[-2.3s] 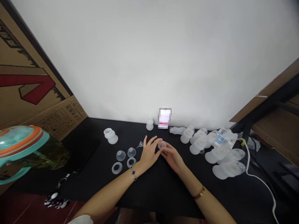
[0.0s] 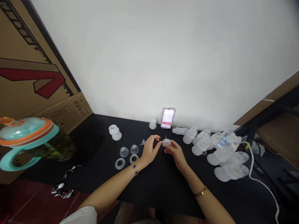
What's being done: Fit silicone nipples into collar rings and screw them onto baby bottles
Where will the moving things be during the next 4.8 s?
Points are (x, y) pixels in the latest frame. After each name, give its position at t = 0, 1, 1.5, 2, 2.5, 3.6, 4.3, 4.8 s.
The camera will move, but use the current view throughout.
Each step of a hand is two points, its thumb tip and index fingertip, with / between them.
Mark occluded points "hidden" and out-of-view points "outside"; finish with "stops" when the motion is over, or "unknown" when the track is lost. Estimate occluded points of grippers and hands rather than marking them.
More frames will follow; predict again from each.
left hand: (160, 141)/(160, 138) (162, 145)/(162, 144) (163, 144)/(162, 143) (163, 146)/(163, 143) (162, 147)/(163, 144) (161, 147)/(164, 146) stops

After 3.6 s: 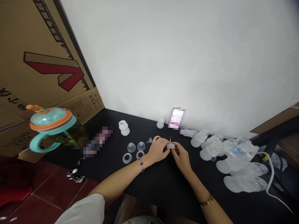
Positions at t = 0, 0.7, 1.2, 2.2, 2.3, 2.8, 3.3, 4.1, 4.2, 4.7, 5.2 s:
translucent collar ring with silicone nipple: (171, 146) (171, 146) (171, 146) (173, 155) (173, 155) (173, 157) (174, 150) (172, 146) stops
left hand: (168, 147)/(171, 146) (168, 148)/(170, 146) (168, 147)/(169, 147) (170, 152)/(170, 151) (170, 152)/(170, 152) (171, 154)/(169, 153) (171, 150)/(170, 151) (168, 146)/(168, 147) (168, 146)/(168, 148) (168, 147)/(166, 150) (168, 147)/(165, 151)
right hand: (172, 147)/(170, 144) (173, 149)/(171, 145) (172, 149)/(171, 145) (173, 154)/(172, 151) (173, 155)/(171, 152) (173, 155)/(171, 152) (174, 151)/(172, 149) (171, 147)/(170, 145) (170, 147)/(170, 145) (170, 148)/(169, 147) (170, 148)/(169, 148)

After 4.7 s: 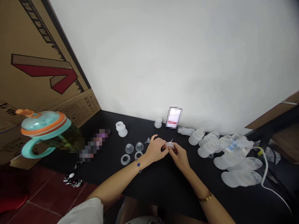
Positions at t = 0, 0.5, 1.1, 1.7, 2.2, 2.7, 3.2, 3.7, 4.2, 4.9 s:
left hand: (166, 146)/(164, 150) (166, 146)/(163, 150) (166, 146)/(163, 151) (166, 145)/(167, 146) (166, 146)/(166, 148) (169, 142)/(170, 142) (167, 143)/(170, 143) (168, 145)/(170, 144) stops
right hand: (168, 147)/(167, 146) (168, 147)/(168, 147) (169, 147)/(168, 147) (169, 146)/(167, 144) (169, 147)/(168, 142) (171, 147)/(169, 142) (172, 142)/(171, 143) (171, 144)/(170, 143) (171, 145)/(171, 145) (171, 147)/(171, 145)

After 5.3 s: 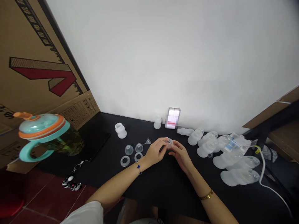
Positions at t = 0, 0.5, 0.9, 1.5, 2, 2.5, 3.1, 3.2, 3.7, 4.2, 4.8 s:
left hand: (167, 147)/(170, 146) (167, 148)/(171, 148) (167, 149)/(171, 148) (168, 149)/(172, 148) (168, 150)/(172, 149) (168, 147)/(168, 146) (168, 148)/(170, 146) (169, 149)/(170, 145) (169, 142)/(169, 139) (169, 142)/(170, 141) (169, 143)/(170, 142)

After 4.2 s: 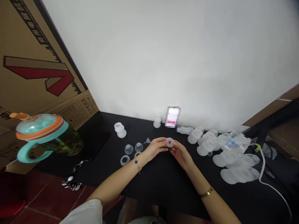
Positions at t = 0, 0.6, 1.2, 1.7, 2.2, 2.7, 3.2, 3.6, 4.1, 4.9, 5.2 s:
right hand: (173, 143)/(172, 141) (173, 143)/(173, 141) (174, 142)/(173, 140) (174, 142)/(173, 141) (174, 142)/(173, 141) (173, 142)/(172, 137) (171, 142)/(171, 141) (169, 143)/(170, 145) stops

